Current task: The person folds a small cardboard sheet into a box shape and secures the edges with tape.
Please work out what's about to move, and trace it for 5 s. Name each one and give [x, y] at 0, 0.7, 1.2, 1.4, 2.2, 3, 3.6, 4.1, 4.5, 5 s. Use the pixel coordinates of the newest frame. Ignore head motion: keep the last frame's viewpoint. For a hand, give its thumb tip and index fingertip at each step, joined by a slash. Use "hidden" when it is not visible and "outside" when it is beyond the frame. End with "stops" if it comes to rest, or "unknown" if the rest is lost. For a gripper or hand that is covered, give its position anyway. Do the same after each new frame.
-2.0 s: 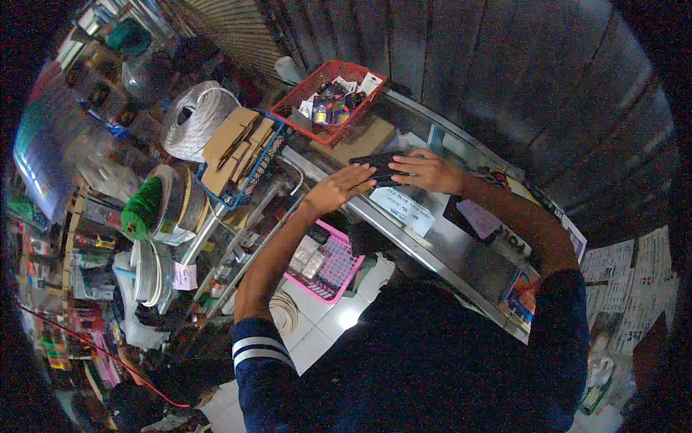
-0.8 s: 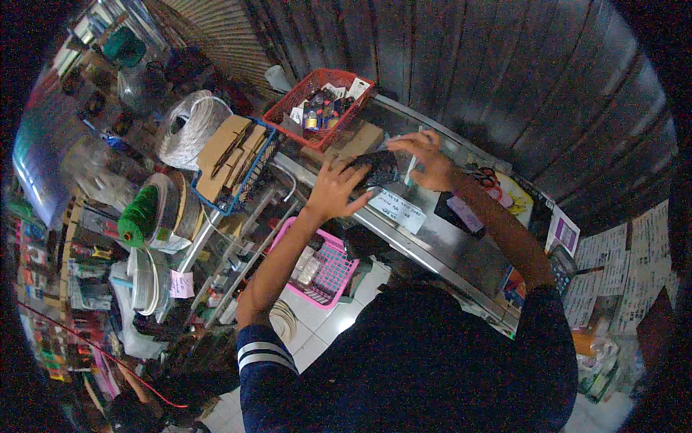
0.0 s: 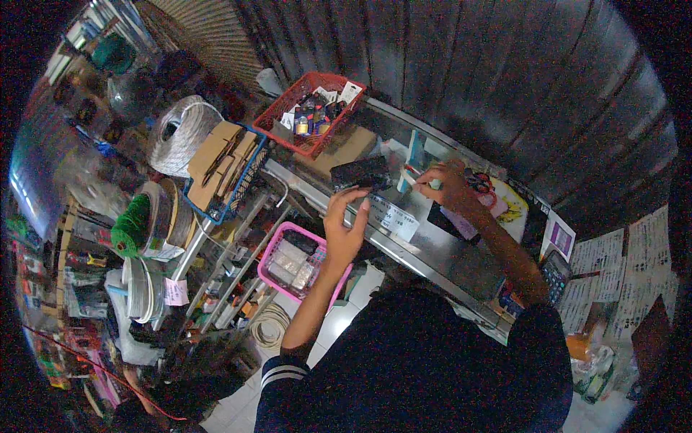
roll of clear tape: [416, 179] [398, 247] [394, 300] [393, 301] [406, 318] [384, 305] [339, 246] [342, 263] [340, 262] [345, 249]
black-handled scissors: [477, 182] [477, 182] [477, 182] [477, 182] [467, 177] [468, 157] [396, 207] [362, 232] [352, 235] [366, 216]
left hand: [366, 204]/[364, 193] [393, 248]/[390, 246] [394, 289]/[390, 289] [391, 286]/[386, 289] [411, 309]/[406, 304] [400, 324]/[384, 285] [360, 262]/[331, 202] [368, 277]/[333, 214] [363, 275]/[329, 213] [367, 265]/[338, 203]
right hand: [420, 192]/[422, 187] [407, 271]/[410, 260] [402, 317]/[403, 317] [401, 317]/[403, 321] [480, 189]/[477, 179] [473, 167]/[461, 148] [420, 223]/[393, 187] [398, 253]/[365, 202] [393, 252]/[360, 202] [409, 231]/[373, 191]

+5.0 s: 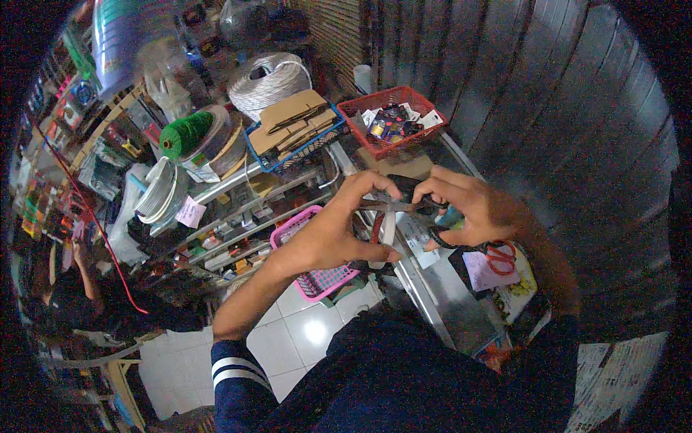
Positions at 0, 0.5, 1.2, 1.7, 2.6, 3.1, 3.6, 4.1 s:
roll of clear tape: [383, 235] [406, 234] [444, 212] [479, 195] [417, 177] [427, 229] [449, 245] [448, 243]
black-handled scissors: [416, 213] [444, 216] [498, 242] hidden hidden [500, 248] stops
left hand: [393, 257]/[396, 195] [414, 256]/[427, 193] [444, 262]/[420, 111] [476, 239]/[451, 108] [433, 218]/[405, 118] [442, 243]/[412, 172] [456, 261]/[456, 214] [454, 254]/[452, 214]
right hand: [438, 248]/[425, 201] [458, 253]/[448, 181] [502, 250]/[505, 239] [499, 220]/[514, 163] [446, 187]/[446, 164] [446, 209]/[453, 199] [474, 238]/[479, 218] [489, 229]/[492, 211]

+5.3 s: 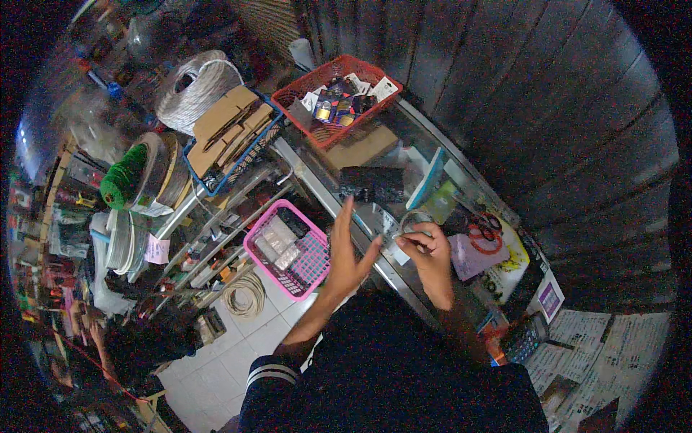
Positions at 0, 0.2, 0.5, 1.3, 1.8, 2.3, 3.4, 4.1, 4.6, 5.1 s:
black plastic-wrapped package: [372, 184] [378, 183] [379, 179] [377, 187] [382, 189] [380, 189] [384, 188] [388, 188] [387, 187] [375, 185]
left hand: [377, 239]/[360, 202] [370, 209]/[373, 174] [365, 193]/[375, 175] [371, 180]/[367, 177] [374, 198]/[373, 186] [377, 209]/[372, 186] [378, 206]/[379, 184] [380, 207]/[377, 183] [384, 206]/[377, 180] [375, 196]/[361, 180]
right hand: [401, 241]/[412, 227] [407, 243]/[417, 231] [409, 247]/[420, 235] [369, 227]/[398, 181] [370, 231]/[402, 182] [399, 200]/[411, 167] [403, 202]/[393, 184] [484, 197]/[462, 183] [466, 168]/[448, 141] [444, 159]/[423, 140]

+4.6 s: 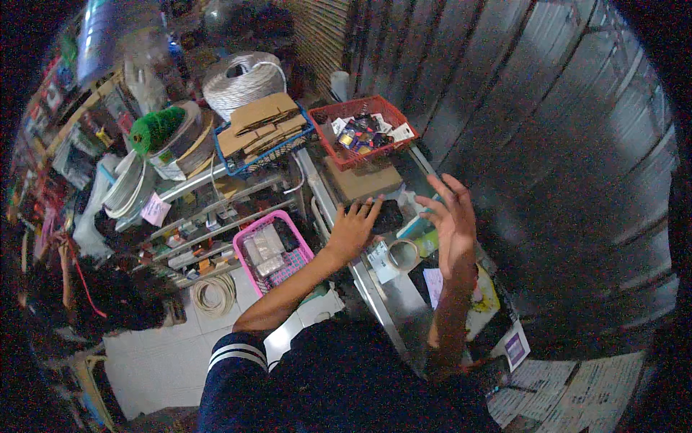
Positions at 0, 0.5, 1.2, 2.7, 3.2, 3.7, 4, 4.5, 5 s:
black plastic-wrapped package: [384, 214] [374, 210] [267, 286] [296, 261] [293, 255] [295, 256] [292, 254] [287, 256] [296, 256]
left hand: [377, 230]/[377, 205] [372, 217]/[364, 201] [250, 292]/[265, 286] [288, 317]/[264, 304] [286, 307]/[259, 299] [273, 308]/[252, 294] [270, 308]/[249, 294] [271, 313]/[251, 297] [257, 320]/[246, 307]
right hand: [454, 195]/[445, 176] [439, 186]/[425, 172] [264, 268]/[272, 261] [284, 255]/[302, 266] [287, 254]/[295, 256] [280, 250]/[291, 251] [280, 249]/[292, 250] [280, 252]/[296, 253] [295, 320]/[295, 320]

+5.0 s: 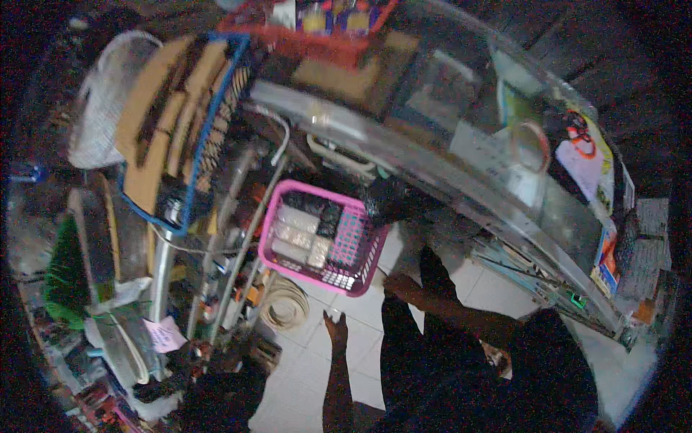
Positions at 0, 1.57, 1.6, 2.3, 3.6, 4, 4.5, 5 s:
flattened small cardboard box: [146, 108] [155, 112] [155, 105] [287, 382] [306, 286] [336, 305] [348, 277] [341, 290]
left hand: [345, 313]/[323, 309] [373, 340]/[370, 337] [373, 340]/[370, 336] outside/[234, 415] [334, 372]/[296, 344] [340, 336]/[325, 326] [347, 311]/[333, 290] [343, 332]/[328, 308]
right hand: [385, 286]/[384, 285] [174, 71]/[186, 65] [172, 66]/[183, 61] unknown

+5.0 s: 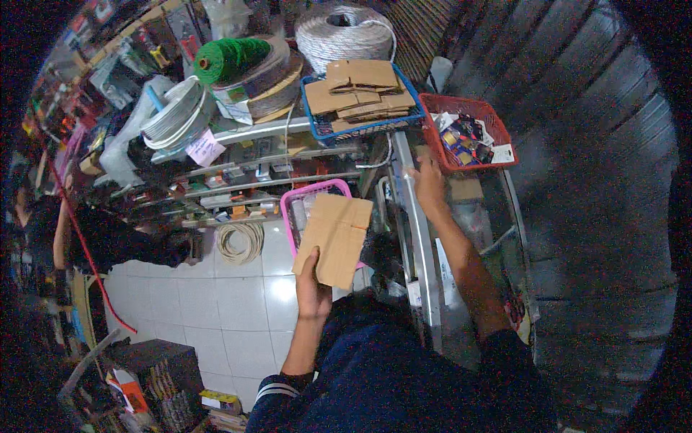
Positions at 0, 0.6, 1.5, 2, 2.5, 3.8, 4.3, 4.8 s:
flattened small cardboard box: [334, 240] [362, 239] [358, 235] [373, 251] [387, 260] [384, 272] [384, 272] [376, 234]
left hand: [315, 253]/[318, 241] [318, 263]/[320, 242] [307, 256]/[304, 232] [315, 251]/[324, 235] [334, 247]/[350, 237] [344, 251]/[359, 246] [342, 251]/[359, 245] [329, 259]/[322, 229]
right hand: [411, 165]/[420, 152] [433, 209]/[425, 181] [420, 231]/[422, 193] [443, 264]/[444, 233] [459, 274]/[441, 260] [452, 288]/[432, 252] [456, 285]/[431, 269] [452, 236]/[441, 192]

